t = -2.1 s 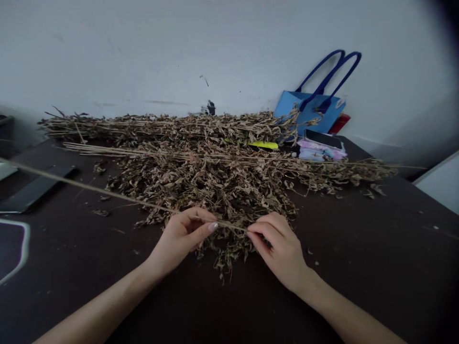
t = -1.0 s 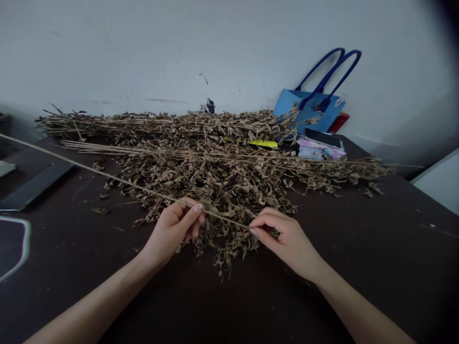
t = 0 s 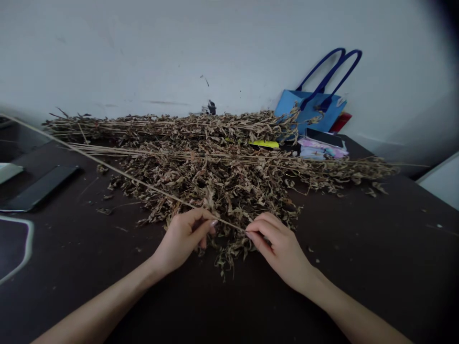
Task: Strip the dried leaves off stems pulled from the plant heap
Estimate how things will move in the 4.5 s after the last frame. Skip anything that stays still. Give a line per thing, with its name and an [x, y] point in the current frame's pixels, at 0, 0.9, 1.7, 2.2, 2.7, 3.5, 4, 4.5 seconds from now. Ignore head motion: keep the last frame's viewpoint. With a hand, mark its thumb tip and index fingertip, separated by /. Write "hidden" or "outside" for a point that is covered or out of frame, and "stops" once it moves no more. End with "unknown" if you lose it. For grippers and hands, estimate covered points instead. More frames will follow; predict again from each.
long bare dried stem: [133, 179] [130, 182] [129, 186] [125, 183] [133, 169] [127, 183] [131, 184] [127, 187]
left hand: [215, 222]/[217, 224] [217, 215]/[215, 226] [219, 220]/[216, 233] [216, 217]/[214, 233] [222, 224]/[220, 227] [220, 219]/[222, 229] [225, 225]/[233, 234] [223, 224]/[228, 232]
right hand: [251, 231]/[248, 238] [253, 230]/[245, 228] [248, 237]/[243, 234] [248, 235]/[242, 235] [244, 237]/[238, 240] [249, 230]/[242, 226] [244, 237]/[239, 240] [246, 235]/[241, 240]

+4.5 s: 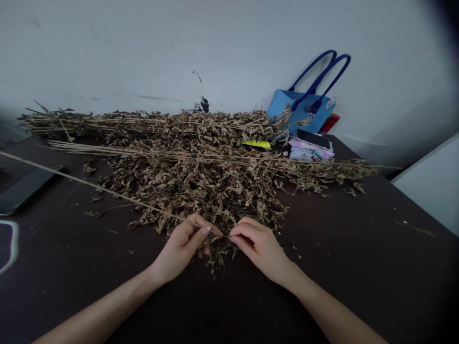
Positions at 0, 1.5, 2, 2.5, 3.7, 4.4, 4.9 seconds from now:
long bare dried stem: [116, 194] [340, 136] hidden hidden hidden hidden hidden
short thin dried twig: hidden hidden hidden hidden [234, 193] [210, 216] [209, 221]
left hand: [212, 227]/[218, 234] [229, 272]/[231, 278] [225, 256]/[235, 251] [222, 250]/[232, 239] [210, 232]/[217, 221] [213, 228]/[213, 229] [214, 230]/[212, 237]
right hand: [234, 237]/[230, 241] [272, 218]/[264, 228] unknown

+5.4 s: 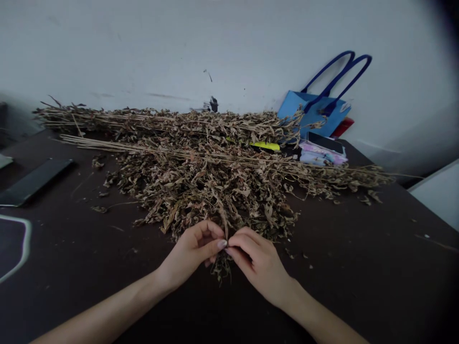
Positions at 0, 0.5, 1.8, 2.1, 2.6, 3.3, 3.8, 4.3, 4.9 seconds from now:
short thin dried twig: [226, 226] [225, 230] [229, 223] [223, 224] [218, 237] [215, 227] [243, 223] [222, 257] [233, 241]
left hand: [228, 241]/[224, 239] [228, 245]/[225, 243] [223, 237]/[220, 241] [210, 216]/[211, 223] [219, 229]/[220, 239] [202, 208]/[203, 221] [223, 233]/[226, 244] [231, 249]/[232, 254] [229, 247]/[230, 245]
right hand: [231, 249]/[227, 251] [231, 250]/[228, 253] [239, 242]/[235, 247] [236, 246]/[230, 249] [230, 253]/[226, 254] [238, 243]/[234, 249] [260, 233]/[256, 234] [222, 276]/[217, 276] [252, 235]/[240, 226]

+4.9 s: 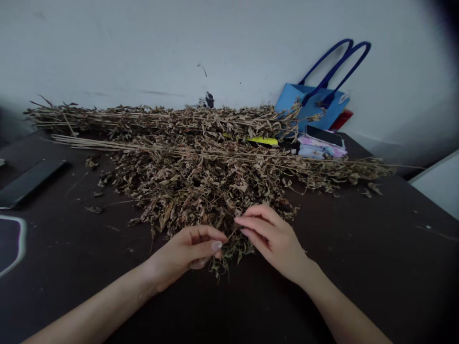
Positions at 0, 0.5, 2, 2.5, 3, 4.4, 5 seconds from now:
short thin dried twig: [229, 237] [226, 246] [234, 220] [230, 219] [229, 216] [232, 229] [228, 231]
left hand: [225, 244]/[227, 241] [228, 251]/[228, 251] [217, 236]/[220, 235] [216, 235]/[219, 233] [213, 233]/[216, 229] [215, 242]/[221, 237] [214, 241]/[222, 235]
right hand: [248, 230]/[237, 222] [240, 238]/[230, 237] [264, 211]/[257, 209] [265, 217]/[254, 211] [255, 217]/[249, 213] [256, 219]/[245, 208] [251, 235]/[232, 219]

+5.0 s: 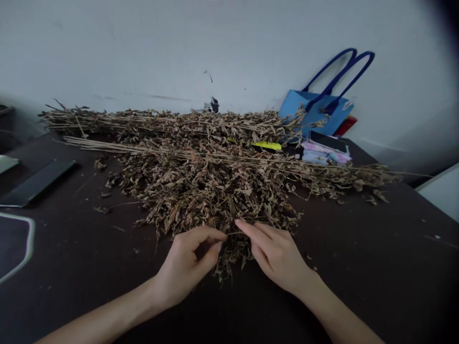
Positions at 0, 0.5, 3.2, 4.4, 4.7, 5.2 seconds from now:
long leafy dried stem: hidden hidden hidden [243, 145] [240, 155] [249, 187]
left hand: [219, 244]/[226, 239] [218, 246]/[230, 242] [218, 248]/[229, 242] [218, 245]/[227, 242] [211, 229]/[217, 228] [174, 185]/[175, 177]

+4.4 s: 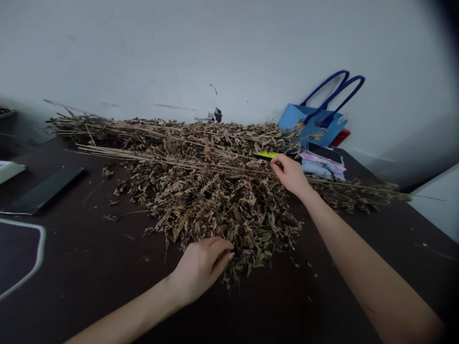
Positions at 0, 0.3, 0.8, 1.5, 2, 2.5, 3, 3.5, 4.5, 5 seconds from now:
long leafy dried stem: [247, 157] [246, 166] [253, 196] [252, 210] [252, 223] [256, 213] [253, 216] [255, 214] [252, 219] [254, 214]
left hand: [228, 254]/[236, 251] [222, 239]/[227, 238] [187, 196]/[187, 188] [182, 195]/[188, 192] [200, 207]/[206, 205] [177, 190]/[177, 186] [167, 185]/[171, 186] [190, 198]/[191, 210] [202, 209]/[203, 207] [196, 204]/[196, 207]
right hand: [272, 166]/[270, 167] [290, 178]/[286, 179] [310, 212]/[305, 210] [313, 212]/[309, 206] [249, 224]/[243, 215] [265, 219]/[260, 214] [263, 222]/[257, 218] [266, 221]/[260, 216] [270, 228]/[263, 217] [271, 221]/[266, 213]

